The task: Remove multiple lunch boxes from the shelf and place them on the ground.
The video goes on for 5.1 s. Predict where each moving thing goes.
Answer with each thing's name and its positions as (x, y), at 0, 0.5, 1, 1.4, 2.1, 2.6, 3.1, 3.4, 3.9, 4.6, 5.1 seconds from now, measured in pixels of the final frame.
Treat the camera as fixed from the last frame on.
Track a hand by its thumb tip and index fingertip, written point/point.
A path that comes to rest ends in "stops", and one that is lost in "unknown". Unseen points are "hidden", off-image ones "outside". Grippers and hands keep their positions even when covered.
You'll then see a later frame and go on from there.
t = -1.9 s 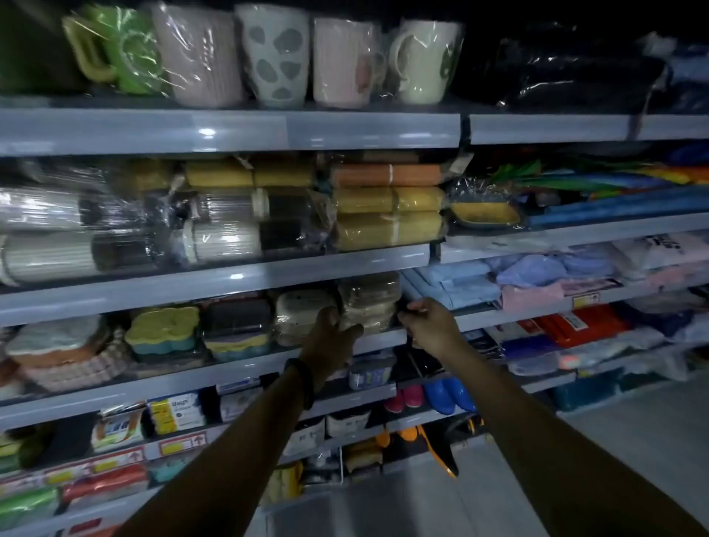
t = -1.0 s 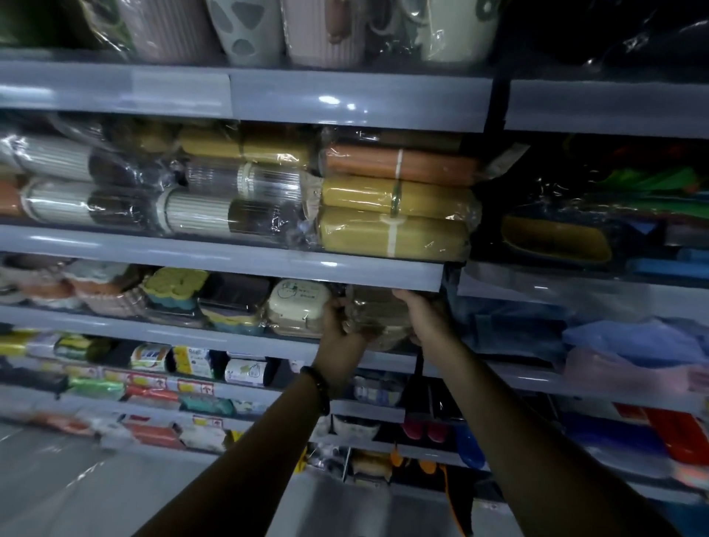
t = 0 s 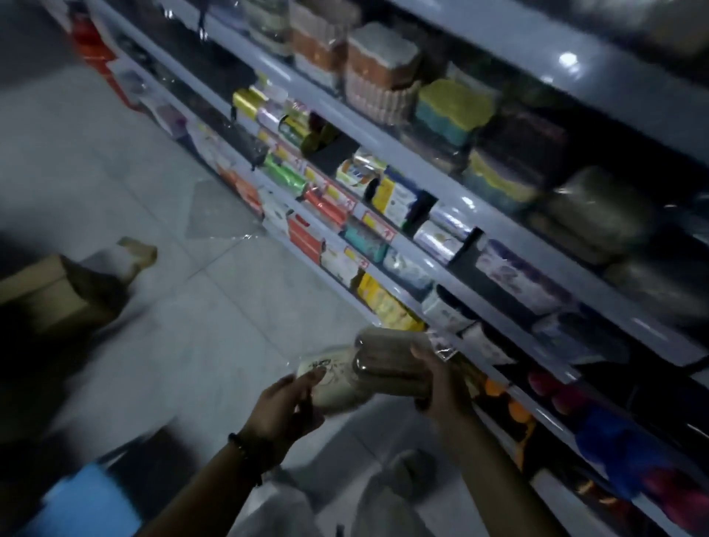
brown clear-lidded box: (393, 362) (339, 376) (329, 357) stops
cream cartoon box: (332, 379) (290, 387) (305, 363) stops
cream cartoon box: (600, 208) (600, 208) (600, 208) (600, 208) (600, 208) (600, 208) (600, 208) (605, 205) (602, 211) (535, 243) (273, 345)
cream cartoon box: (659, 293) (659, 293) (659, 293) (659, 293) (659, 293) (659, 293) (659, 293) (667, 275) (672, 277) (661, 297) (378, 340)
left hand: (325, 378)/(326, 383) (293, 399)/(289, 400) (310, 370)/(298, 373) (309, 374)/(297, 376) (313, 315)/(309, 310) (444, 276)/(437, 264) (644, 258)/(616, 261) (672, 219)/(653, 244) (647, 223)/(641, 223) (556, 273)/(546, 254) (273, 356)/(261, 350)
right hand: (408, 342)/(399, 354) (341, 379)/(344, 387) (328, 361)/(335, 367) (333, 361)/(336, 365) (326, 317)/(334, 308) (469, 278)/(476, 278) (655, 308)/(690, 290) (665, 303)/outside (664, 318)/(708, 265) (620, 339)/outside (359, 374)/(399, 337)

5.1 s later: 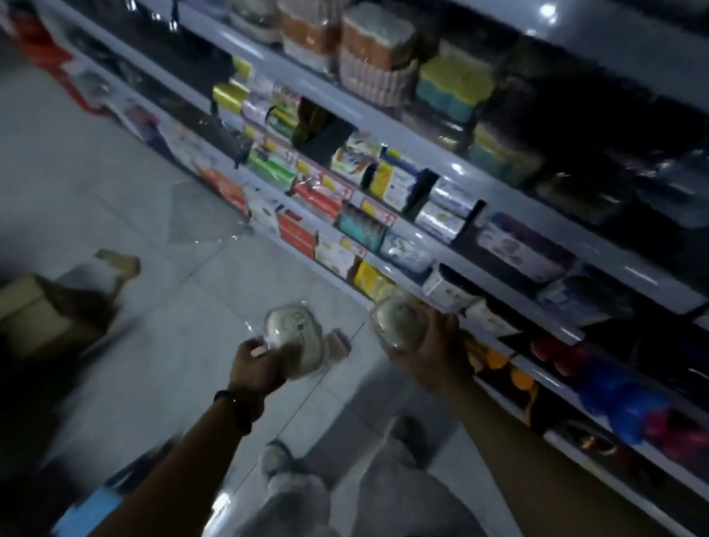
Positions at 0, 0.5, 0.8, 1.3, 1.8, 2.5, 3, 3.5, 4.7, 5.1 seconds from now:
cream cartoon box: (294, 339) (303, 388) (329, 387) (344, 378) stops
cream cartoon box: (399, 322) (355, 357) (355, 344) (350, 334) stops
dark purple quilted box: (526, 116) (526, 116) (526, 116) (526, 116) (526, 116) (526, 116) (526, 116) (532, 122) (491, 147) (311, 254)
brown clear-lidded box: (582, 197) (582, 197) (582, 197) (582, 197) (582, 197) (582, 197) (582, 197) (590, 181) (579, 185) (404, 255)
left hand: (298, 349)/(283, 345) (309, 391)/(291, 391) (332, 389)/(319, 386) (341, 381)/(329, 379) (339, 366)/(336, 363) (336, 287)/(331, 277) (460, 221)/(451, 208) (566, 127)/(522, 157) (479, 174)/(471, 177) (307, 275)/(290, 264)
right hand: (385, 357)/(419, 317) (344, 369)/(367, 356) (346, 353)/(368, 341) (346, 346)/(361, 330) (345, 352)/(351, 347) (347, 288)/(360, 276) (511, 231)/(525, 234) (584, 200)/(613, 168) (562, 222)/(621, 187) (386, 281)/(429, 260)

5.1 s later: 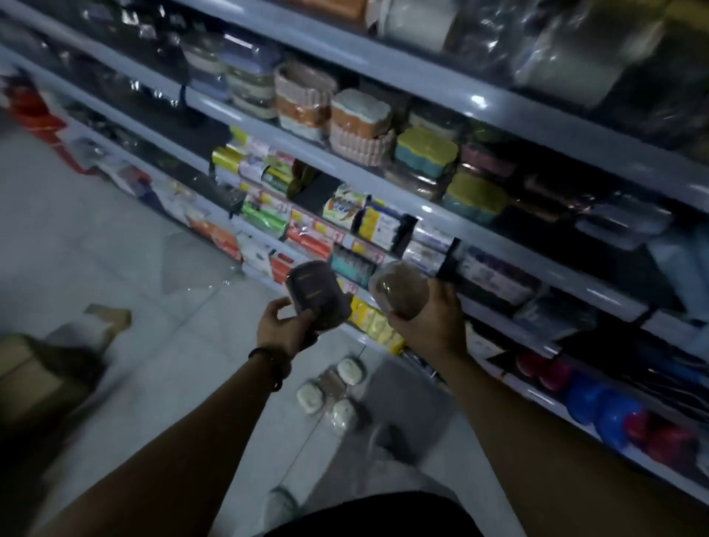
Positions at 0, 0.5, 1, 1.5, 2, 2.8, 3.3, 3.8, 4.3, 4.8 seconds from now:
dark purple quilted box: (318, 295) (262, 400) (291, 434) (300, 438) stops
brown clear-lidded box: (399, 289) (322, 376) (319, 416) (322, 422) (321, 421) (326, 433) stops
left hand: (317, 313)/(300, 304) (265, 411)/(243, 412) (288, 440)/(279, 437) (295, 447)/(289, 443) (296, 441)/(288, 437) (296, 414)/(293, 410) (279, 314)/(276, 308) (371, 228)/(366, 217) (433, 186)/(447, 133) (419, 163)/(436, 137)
right hand: (387, 313)/(420, 292) (301, 379)/(336, 372) (302, 421)/(327, 411) (310, 433)/(332, 412) (312, 430)/(329, 410) (314, 398)/(317, 387) (294, 300)/(306, 287) (413, 220)/(429, 219) (462, 205)/(490, 191) (487, 190)/(507, 210)

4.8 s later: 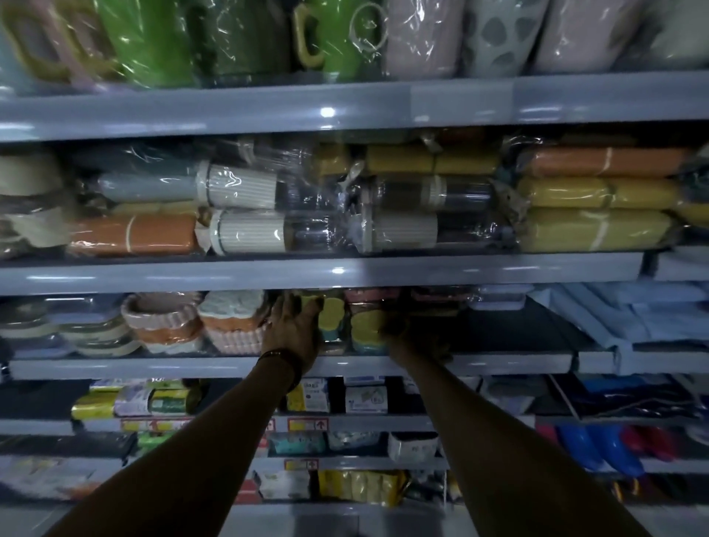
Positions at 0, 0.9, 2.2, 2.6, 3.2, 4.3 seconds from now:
yellow flower-shaped box: (325, 316) (317, 329) outside outside outside outside
yellow flower-shaped box: (371, 330) (381, 347) outside outside outside outside
left hand: (315, 334)/(318, 303) (322, 363)/(308, 302) outside outside outside outside
right hand: (388, 320)/(413, 322) (395, 355)/(405, 367) outside outside outside outside

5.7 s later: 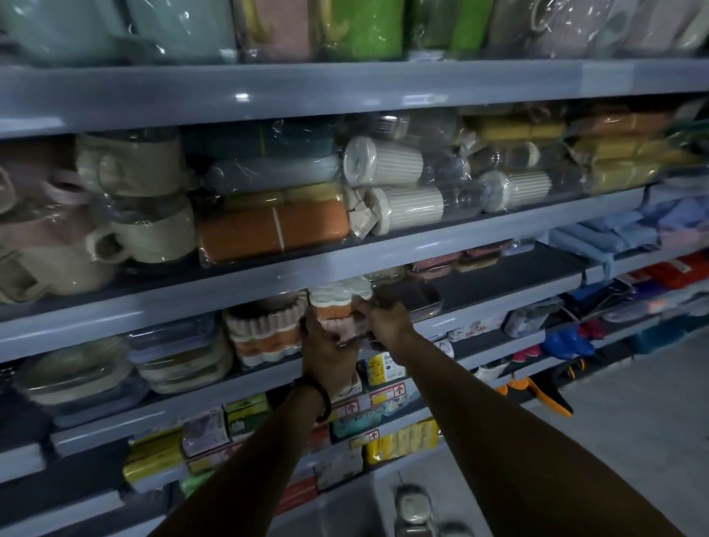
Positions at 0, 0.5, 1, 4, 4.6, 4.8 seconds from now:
white and orange flower-shaped box: (339, 297) (382, 288) (409, 290) outside stops
dark purple quilted box: (410, 299) (413, 308) (415, 316) outside stops
left hand: (362, 338)/(320, 301) (413, 339)/(373, 302) (440, 319)/(410, 303) outside outside outside
right hand: (352, 297)/(359, 315) (396, 275)/(403, 283) (427, 285)/(428, 297) outside outside outside

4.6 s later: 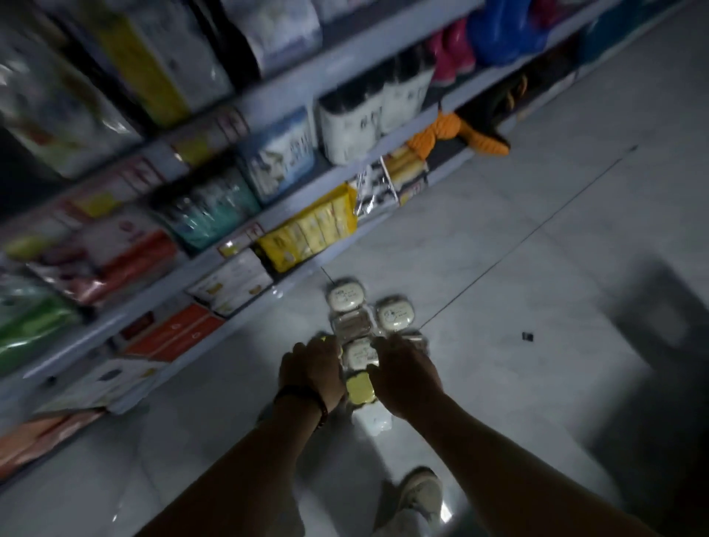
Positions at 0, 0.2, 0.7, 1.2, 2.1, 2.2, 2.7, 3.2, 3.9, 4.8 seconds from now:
pink ribbed oval dish: outside outside outside outside outside outside outside (528, 311) (463, 372) (448, 358)
pink ribbed oval dish: outside outside outside outside outside outside outside (396, 353) (426, 422) (429, 408)
left hand: (343, 366)/(336, 344) (314, 345)/(307, 325) unknown
right hand: (370, 361)/(376, 342) (352, 338)/(362, 310) unknown

